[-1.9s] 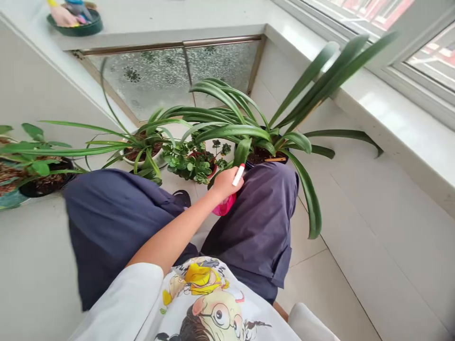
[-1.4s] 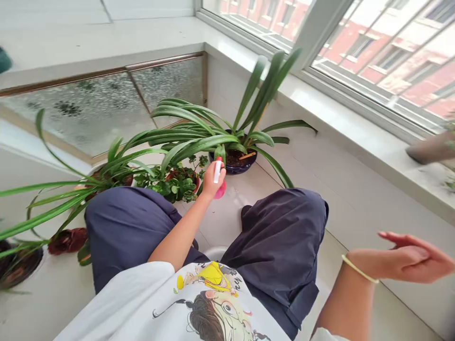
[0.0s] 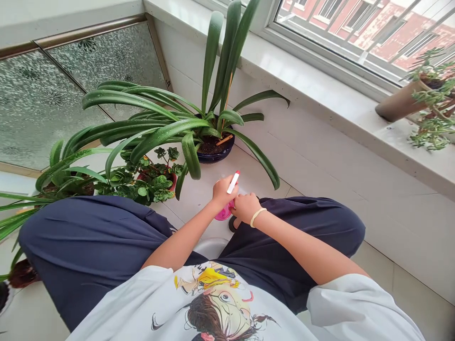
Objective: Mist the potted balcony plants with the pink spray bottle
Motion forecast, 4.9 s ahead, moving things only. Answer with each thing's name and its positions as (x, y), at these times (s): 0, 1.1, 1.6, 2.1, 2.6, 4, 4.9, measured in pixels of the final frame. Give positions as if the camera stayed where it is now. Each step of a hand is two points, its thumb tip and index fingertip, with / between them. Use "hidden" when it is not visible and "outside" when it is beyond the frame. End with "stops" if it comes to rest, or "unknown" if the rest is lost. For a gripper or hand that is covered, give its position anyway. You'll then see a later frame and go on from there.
pink spray bottle: (226, 206) (241, 205) (245, 212) (230, 236) (235, 227) (257, 227) (254, 234)
left hand: (234, 187)/(237, 186) (252, 193)/(256, 191) (258, 196)/(262, 194) (243, 219)/(247, 215) (247, 216)/(251, 214) (245, 203)/(256, 213) (248, 204)/(255, 213)

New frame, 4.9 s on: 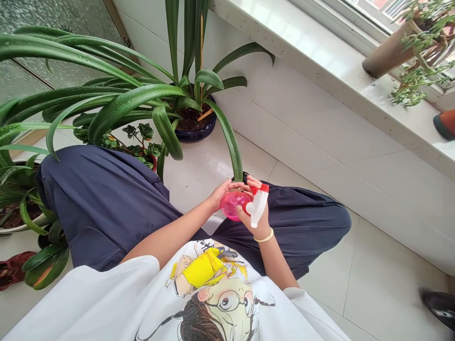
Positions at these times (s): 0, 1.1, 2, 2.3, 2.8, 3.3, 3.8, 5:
pink spray bottle: (240, 205) (235, 215) (239, 208) (243, 203) (261, 177) (275, 126) (238, 116) (233, 141)
left hand: (234, 178)/(242, 186) (232, 178)/(232, 174) (233, 181)/(233, 178) (231, 180)/(233, 177) (236, 180)/(239, 177) (211, 175)/(213, 175) (191, 178)/(194, 176) (211, 122)/(209, 126)
right hand: (236, 205)/(246, 182) (232, 195)/(231, 197) (237, 186)/(236, 188) (242, 179)/(241, 182) (252, 146)/(251, 150) (279, 99)/(277, 86) (228, 86)/(229, 84) (216, 114)/(219, 118)

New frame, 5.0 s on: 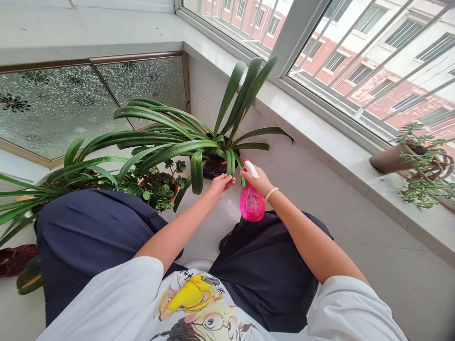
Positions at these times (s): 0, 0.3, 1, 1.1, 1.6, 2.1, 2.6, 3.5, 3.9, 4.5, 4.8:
pink spray bottle: (252, 197) (244, 209) (252, 205) (252, 215) (251, 217) (251, 205) (251, 196) (236, 191) (234, 192) (233, 224) (235, 215)
left hand: (236, 175)/(233, 177) (235, 184)/(233, 186) (236, 186)/(233, 188) (236, 185)/(233, 187) (236, 184)/(234, 185) (234, 187)/(232, 188) (234, 190)/(232, 191) (214, 190)/(215, 188) (214, 200)/(214, 196) (218, 211)/(217, 206) (219, 215)/(219, 208)
right hand: (242, 173)/(244, 176) (236, 180)/(238, 187) (240, 181)/(241, 186) (237, 189)/(240, 195) (237, 190)/(240, 197) (241, 180)/(243, 186) (244, 171)/(245, 176) (227, 170)/(226, 171) (224, 172)/(223, 172) (221, 194)/(223, 201) (221, 187)/(225, 194)

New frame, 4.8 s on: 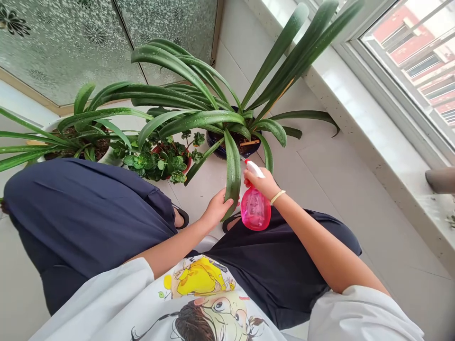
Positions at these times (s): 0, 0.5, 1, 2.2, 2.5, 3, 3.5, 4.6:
pink spray bottle: (255, 204) (248, 179) (243, 166) (260, 197) (265, 203) (243, 212) (216, 184) (225, 169)
left hand: (237, 200)/(237, 193) (227, 205)/(234, 196) (225, 206)/(233, 201) (191, 175)/(187, 173) (197, 175)/(196, 173) (220, 182)/(217, 181) (209, 184)/(212, 181) (205, 183)/(211, 179)
right hand: (245, 171)/(247, 179) (238, 152)/(239, 155) (232, 138)/(235, 141) (247, 169)/(249, 172) (251, 176)/(253, 180) (221, 186)/(225, 191) (204, 161)/(208, 162) (221, 150)/(221, 149)

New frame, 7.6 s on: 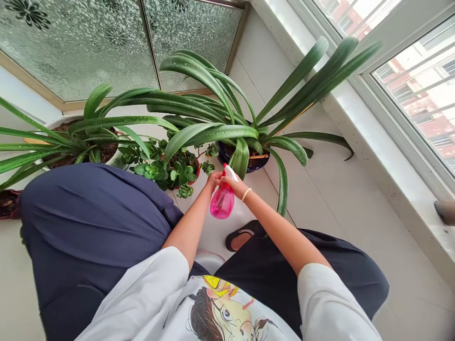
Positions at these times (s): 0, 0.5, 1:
pink spray bottle: (223, 197) (230, 188) (232, 197)
right hand: (221, 179)/(221, 176) (229, 173)/(230, 170) (226, 175)/(227, 179)

